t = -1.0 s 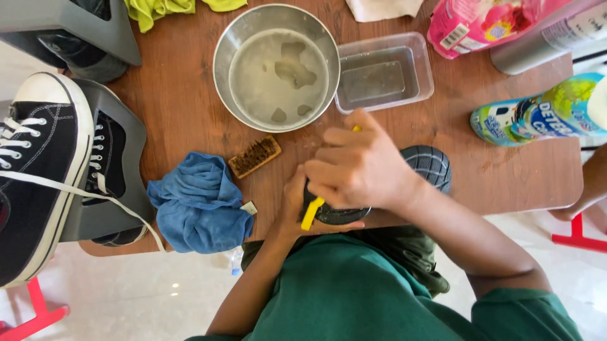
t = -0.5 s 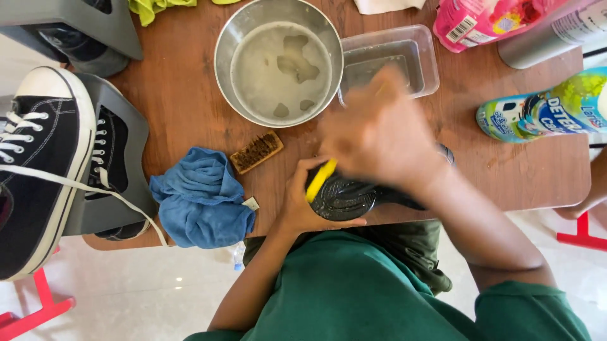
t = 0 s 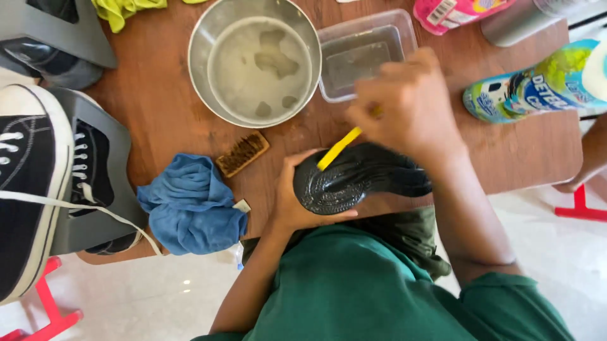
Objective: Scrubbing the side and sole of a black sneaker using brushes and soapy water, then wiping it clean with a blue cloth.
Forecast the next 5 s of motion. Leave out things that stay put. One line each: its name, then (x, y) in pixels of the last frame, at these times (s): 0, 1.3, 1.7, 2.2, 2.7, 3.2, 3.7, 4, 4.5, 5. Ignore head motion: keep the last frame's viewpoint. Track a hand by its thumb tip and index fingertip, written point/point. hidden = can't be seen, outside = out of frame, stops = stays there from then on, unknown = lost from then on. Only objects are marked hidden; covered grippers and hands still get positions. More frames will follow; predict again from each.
black sneaker: (362, 176) (364, 190) (353, 189) (360, 184) (348, 191) (348, 192) (368, 181) (366, 178) (358, 182) (356, 178)
yellow-handled brush: (351, 137) (376, 170) (357, 187) (370, 164) (349, 177) (351, 180) (395, 152) (390, 156) (372, 161) (382, 166)
left hand: (354, 213)/(314, 153) (364, 222)/(322, 172) (359, 206)/(324, 167) (358, 208)/(321, 165) (340, 192)/(317, 162) (360, 212)/(320, 165) (365, 222)/(321, 169) (362, 221)/(321, 172) (359, 225)/(317, 173) (357, 220)/(313, 171)
right hand: (356, 110)/(369, 127) (410, 134)/(415, 168) (383, 146)/(389, 173) (397, 130)/(401, 160) (366, 142)/(379, 164) (371, 141)/(386, 164) (405, 123)/(416, 149) (405, 127)/(413, 153) (392, 126)/(403, 156) (403, 131)/(419, 161)

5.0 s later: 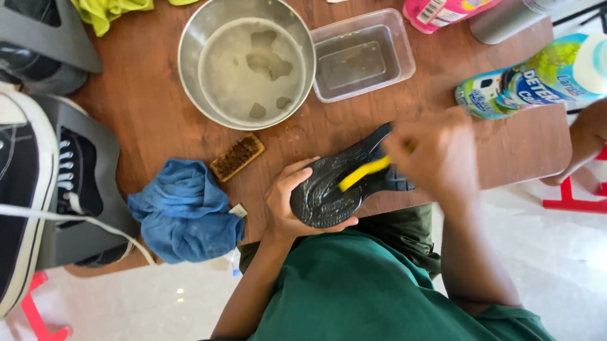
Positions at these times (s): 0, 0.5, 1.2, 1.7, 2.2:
black sneaker: (353, 178) (353, 177) (366, 159) (374, 148) (369, 137)
yellow-handled brush: (377, 165) (395, 151) (382, 86) (381, 73) (378, 74)
left hand: (355, 221)/(309, 172) (352, 222)/(304, 166) (362, 211)/(339, 124) (382, 174)/(353, 119) (381, 152)/(350, 105)
right hand: (398, 129)/(414, 159) (422, 125)/(432, 153) (397, 102)/(400, 88) (390, 86)/(393, 77) (382, 82)/(386, 80)

